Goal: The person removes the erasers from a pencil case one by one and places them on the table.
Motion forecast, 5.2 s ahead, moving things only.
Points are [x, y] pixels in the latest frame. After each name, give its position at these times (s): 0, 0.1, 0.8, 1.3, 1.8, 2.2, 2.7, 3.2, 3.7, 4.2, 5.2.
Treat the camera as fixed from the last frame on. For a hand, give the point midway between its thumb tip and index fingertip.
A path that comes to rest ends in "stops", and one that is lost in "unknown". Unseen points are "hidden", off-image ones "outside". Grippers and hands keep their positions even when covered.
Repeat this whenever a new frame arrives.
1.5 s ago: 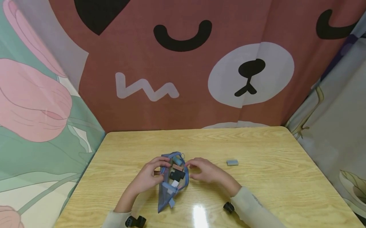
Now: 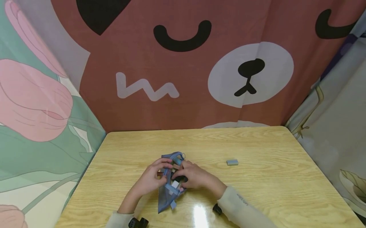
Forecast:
white eraser: [175, 185] [175, 185] [176, 185] [177, 185] [178, 181] [182, 177] [190, 171] [197, 167] [204, 162] [213, 156] [224, 154]
right hand: [178, 183] [177, 184] [178, 185] [181, 183] [184, 179] [188, 176] [196, 171] [204, 167] [210, 162] [220, 156] [230, 154]

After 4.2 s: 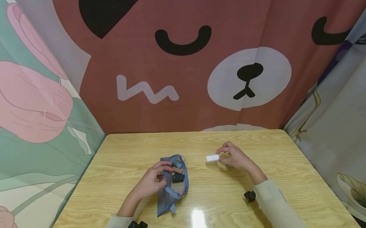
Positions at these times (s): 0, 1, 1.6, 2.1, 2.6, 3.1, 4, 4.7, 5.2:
white eraser: [213, 158] [223, 156] [226, 156] stops
right hand: [220, 158] [230, 156] [232, 156] [232, 157] [230, 154] [225, 153] [215, 158] [204, 165] [195, 172]

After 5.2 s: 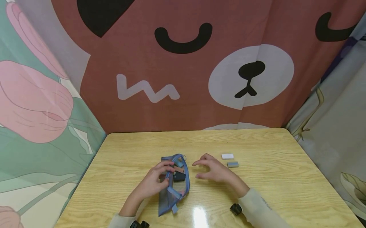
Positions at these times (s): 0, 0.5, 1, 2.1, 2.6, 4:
black eraser: [180, 176] [180, 176] [180, 176] [180, 177] [181, 176] [197, 169]
right hand: [196, 171] [189, 176] [186, 179] [185, 180] [184, 178] [203, 171]

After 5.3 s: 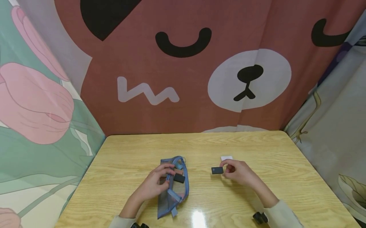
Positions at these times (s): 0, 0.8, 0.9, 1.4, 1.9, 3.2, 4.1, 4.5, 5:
black eraser: [217, 170] [225, 171] [226, 171] [230, 172] [231, 173] stops
right hand: [224, 172] [231, 173] [232, 173] [236, 174] [239, 175] [240, 176] [234, 171] [228, 170] [222, 171]

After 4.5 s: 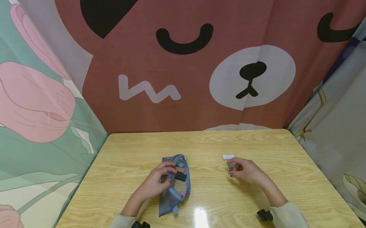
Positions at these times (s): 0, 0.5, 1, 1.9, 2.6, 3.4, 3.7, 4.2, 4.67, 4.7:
right hand: [229, 169] [223, 170] [218, 171] [210, 171] [201, 173] [192, 177] [189, 178] [186, 180] stops

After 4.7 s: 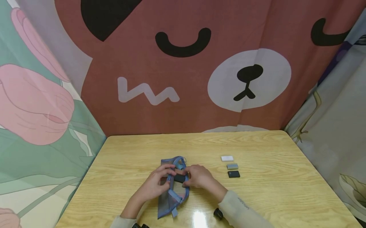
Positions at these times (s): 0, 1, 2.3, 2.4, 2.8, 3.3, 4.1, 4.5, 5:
black eraser: [180, 179] [180, 180] [186, 175] [188, 175] [192, 174] [199, 174] [212, 175] [218, 176] [227, 178]
right hand: [185, 182] [185, 181] [191, 177] [193, 176] [197, 175] [205, 176] [218, 177] [224, 178] [232, 179]

